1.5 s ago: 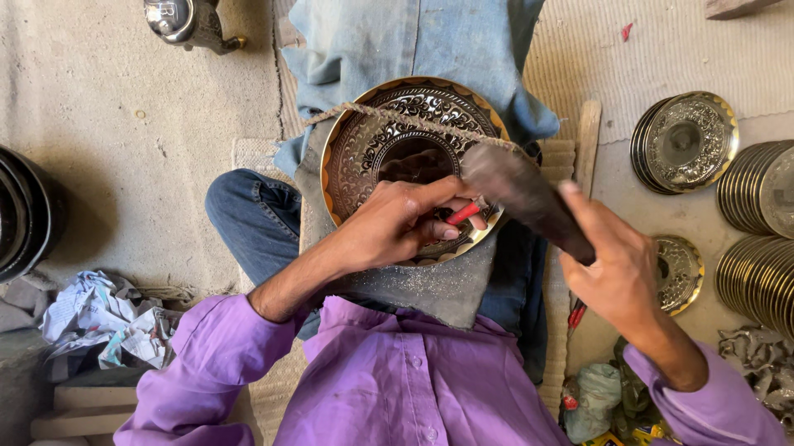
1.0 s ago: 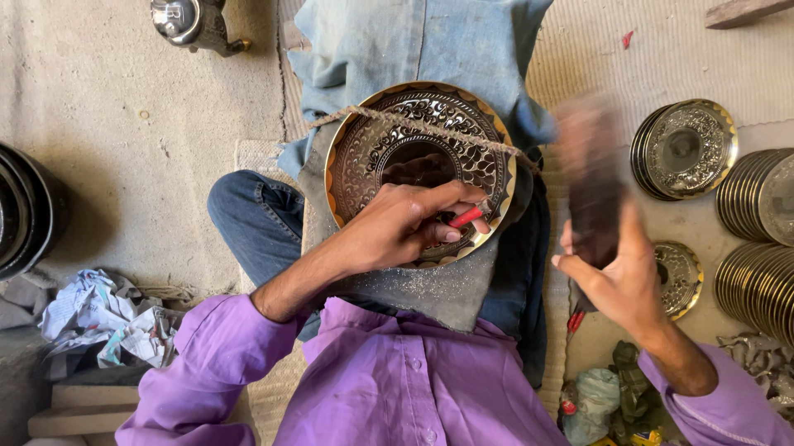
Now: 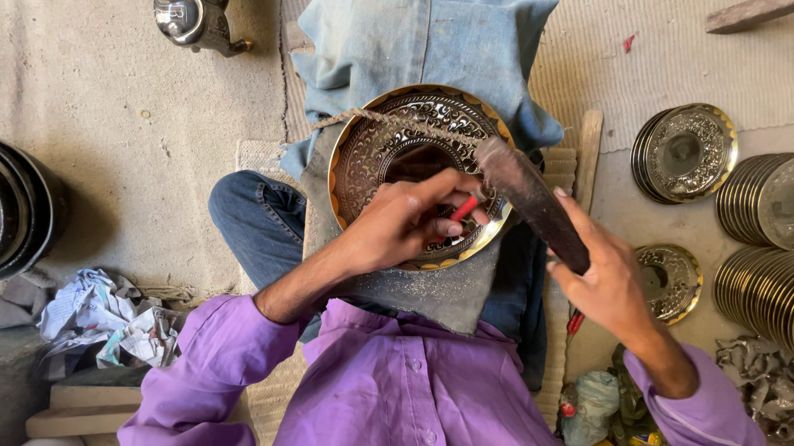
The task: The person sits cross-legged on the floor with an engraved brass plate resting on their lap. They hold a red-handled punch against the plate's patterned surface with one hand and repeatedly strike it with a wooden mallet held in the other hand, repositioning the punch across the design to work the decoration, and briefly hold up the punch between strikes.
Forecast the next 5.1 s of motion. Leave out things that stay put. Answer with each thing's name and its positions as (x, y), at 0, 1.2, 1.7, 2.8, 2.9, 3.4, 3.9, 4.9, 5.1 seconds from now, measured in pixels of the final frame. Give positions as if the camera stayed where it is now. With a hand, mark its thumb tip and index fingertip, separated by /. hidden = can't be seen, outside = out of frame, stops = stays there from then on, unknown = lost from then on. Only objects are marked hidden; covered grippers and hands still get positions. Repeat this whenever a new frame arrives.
red-handled metal punch: (464, 209) (469, 254) (469, 255) (467, 255) (466, 254) (472, 248) (474, 203) (412, 170) (422, 179)
dark wooden mallet stick: (536, 206) (596, 316) (543, 284) (600, 304) (540, 277) (584, 288) (575, 303) (539, 311) (539, 311)
left hand: (459, 225)/(480, 184) (453, 272)/(501, 255) (453, 269)/(502, 256) (451, 270)/(498, 260) (452, 270)/(498, 260) (457, 269)/(503, 254) (457, 218)/(499, 198) (411, 196)/(423, 152) (420, 201)/(435, 155)
right hand: (554, 257)/(569, 192) (545, 307)/(593, 297) (538, 299)/(562, 286) (552, 288)/(599, 278) (552, 291)/(589, 278) (553, 292)/(612, 269) (535, 281)/(557, 272) (393, 356)/(392, 273) (396, 320)/(408, 247)

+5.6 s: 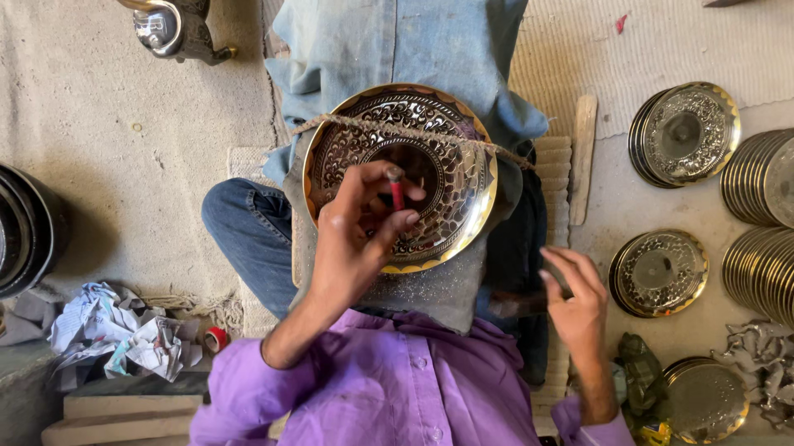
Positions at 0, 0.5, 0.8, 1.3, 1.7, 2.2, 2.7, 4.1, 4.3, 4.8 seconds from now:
red-handled metal punch: (397, 193) (392, 209) (387, 210) (392, 214) (392, 212) (394, 213) (395, 212) (394, 205) (406, 202) (413, 205)
dark wooden mallet stick: (521, 304) (579, 227) (652, 119) (549, 25) (503, 115) (506, 122) (516, 67) (498, 117) (521, 112) (505, 153)
left hand: (412, 213)/(398, 172) (403, 224)/(387, 188) (399, 226)/(382, 192) (403, 228)/(387, 198) (405, 227)/(386, 200) (406, 223)/(391, 198) (406, 224)/(390, 202) (404, 217)/(396, 186) (407, 217)/(405, 183) (413, 221)/(420, 186)
right hand: (544, 276)/(535, 251) (551, 264)/(569, 237) (558, 227)/(592, 189) (502, 209)/(515, 114) (515, 211)/(462, 138) (515, 212)/(475, 134) (522, 207)/(484, 122) (531, 218)/(486, 141) (532, 211)/(520, 131) (536, 216)/(520, 151)

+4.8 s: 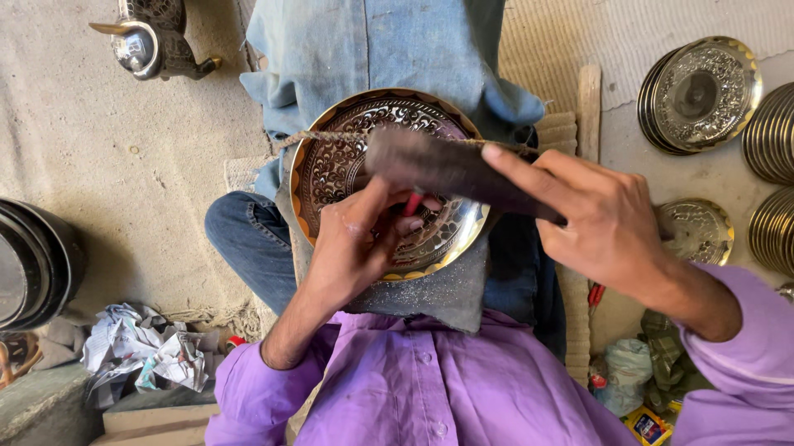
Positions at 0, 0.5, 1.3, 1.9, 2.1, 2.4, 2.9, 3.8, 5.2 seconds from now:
red-handled metal punch: (412, 204) (413, 200) (417, 201) (421, 201) (420, 201) (418, 201) (426, 197) (439, 197) (440, 198)
dark wooden mallet stick: (481, 177) (492, 148) (521, 137) (533, 126) (528, 126) (485, 176) (568, 175) (557, 145) (519, 167)
left hand: (414, 220)/(417, 185) (412, 217)/(414, 187) (418, 217)/(417, 184) (418, 218)/(419, 182) (418, 219)/(421, 181) (417, 215)/(416, 180) (424, 213)/(428, 179) (437, 215)/(445, 174) (441, 216)/(448, 176)
right hand: (542, 202)/(518, 138) (540, 205)/(506, 132) (546, 209)/(520, 133) (542, 205)/(541, 122) (539, 201)/(534, 120) (542, 212)/(525, 141) (519, 231)/(552, 197) (550, 212)/(579, 125) (562, 200)/(559, 128)

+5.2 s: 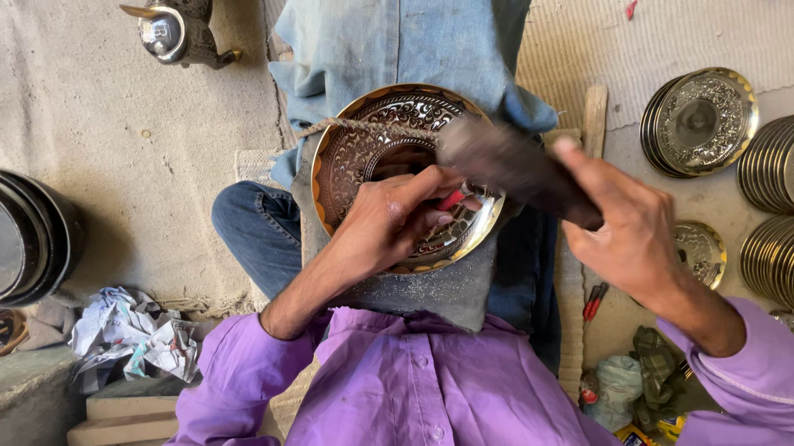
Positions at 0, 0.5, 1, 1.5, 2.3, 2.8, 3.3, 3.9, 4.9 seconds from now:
red-handled metal punch: (450, 199) (446, 193) (402, 204) (407, 212) (408, 209) (409, 208) (414, 211) (417, 207) (442, 181)
dark wooden mallet stick: (527, 176) (625, 139) (497, 179) (483, 174) (473, 150) (467, 151) (481, 173) (495, 173) (610, 251)
left hand: (449, 218)/(460, 178) (444, 209)/(450, 174) (418, 217)/(397, 187) (419, 222)/(401, 194) (417, 221)/(402, 196) (419, 221)/(408, 192) (423, 219)/(410, 195) (427, 217)/(415, 194) (439, 205)/(452, 162)
right hand: (567, 211)/(569, 139) (570, 204)/(625, 119) (552, 211)/(528, 145) (548, 187)/(488, 126) (545, 191)/(492, 108) (559, 190)/(472, 151) (547, 199)/(490, 116) (545, 185)/(497, 122) (516, 248)/(550, 230)

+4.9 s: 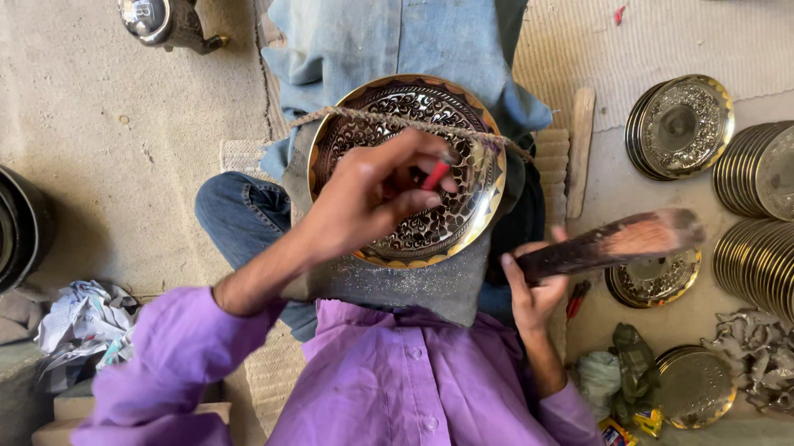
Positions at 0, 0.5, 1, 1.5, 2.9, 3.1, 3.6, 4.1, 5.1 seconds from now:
red-handled metal punch: (435, 176) (456, 229) (447, 254) (446, 257) (445, 259) (447, 259) (453, 247) (471, 225) (468, 258)
dark wooden mallet stick: (595, 249) (599, 303) (565, 343) (552, 328) (549, 331) (554, 327) (524, 271) (584, 268) (558, 299)
left hand: (432, 200)/(446, 157) (440, 250)/(486, 228) (426, 263)/(478, 267) (423, 267)/(474, 273) (421, 273)/(461, 282) (423, 272)/(465, 280) (445, 261)/(488, 257) (460, 245)/(507, 212) (450, 271)/(501, 274)
right hand: (504, 245)/(538, 228) (514, 302)/(549, 290) (506, 316)/(547, 316) (517, 302)/(555, 306) (520, 302)/(538, 303) (523, 293)/(539, 293) (523, 289)/(562, 280) (513, 281)/(560, 259) (553, 304)/(594, 303)

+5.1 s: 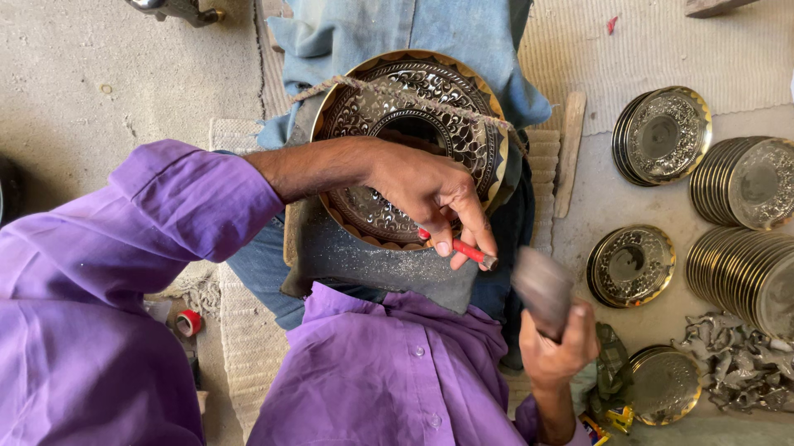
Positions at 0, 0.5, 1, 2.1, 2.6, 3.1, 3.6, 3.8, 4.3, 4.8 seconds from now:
red-handled metal punch: (460, 248) (461, 246) (459, 245) (467, 238) (473, 181) (472, 200) (473, 204) stops
dark wooden mallet stick: (543, 295) (596, 314) (527, 278) (581, 298) (582, 289) (595, 218) (537, 195) (527, 198) (570, 190) (598, 177)
left hand: (442, 260)/(492, 265) (442, 259)/(492, 263) (442, 259)/(490, 264) (447, 253)/(494, 254) (467, 208)/(498, 169) (467, 219)/(505, 188) (466, 223)/(504, 194) (466, 224)/(495, 204) (469, 226)/(504, 201) (469, 225)/(503, 202)
right hand: (538, 299)/(577, 299) (534, 298)/(579, 285) (539, 292)/(560, 291) (540, 289)/(579, 281) (506, 258)/(545, 248) (523, 251)/(555, 236) (547, 235)/(586, 199) (546, 231)/(581, 196) (541, 225)/(587, 182) (539, 225)/(581, 181)

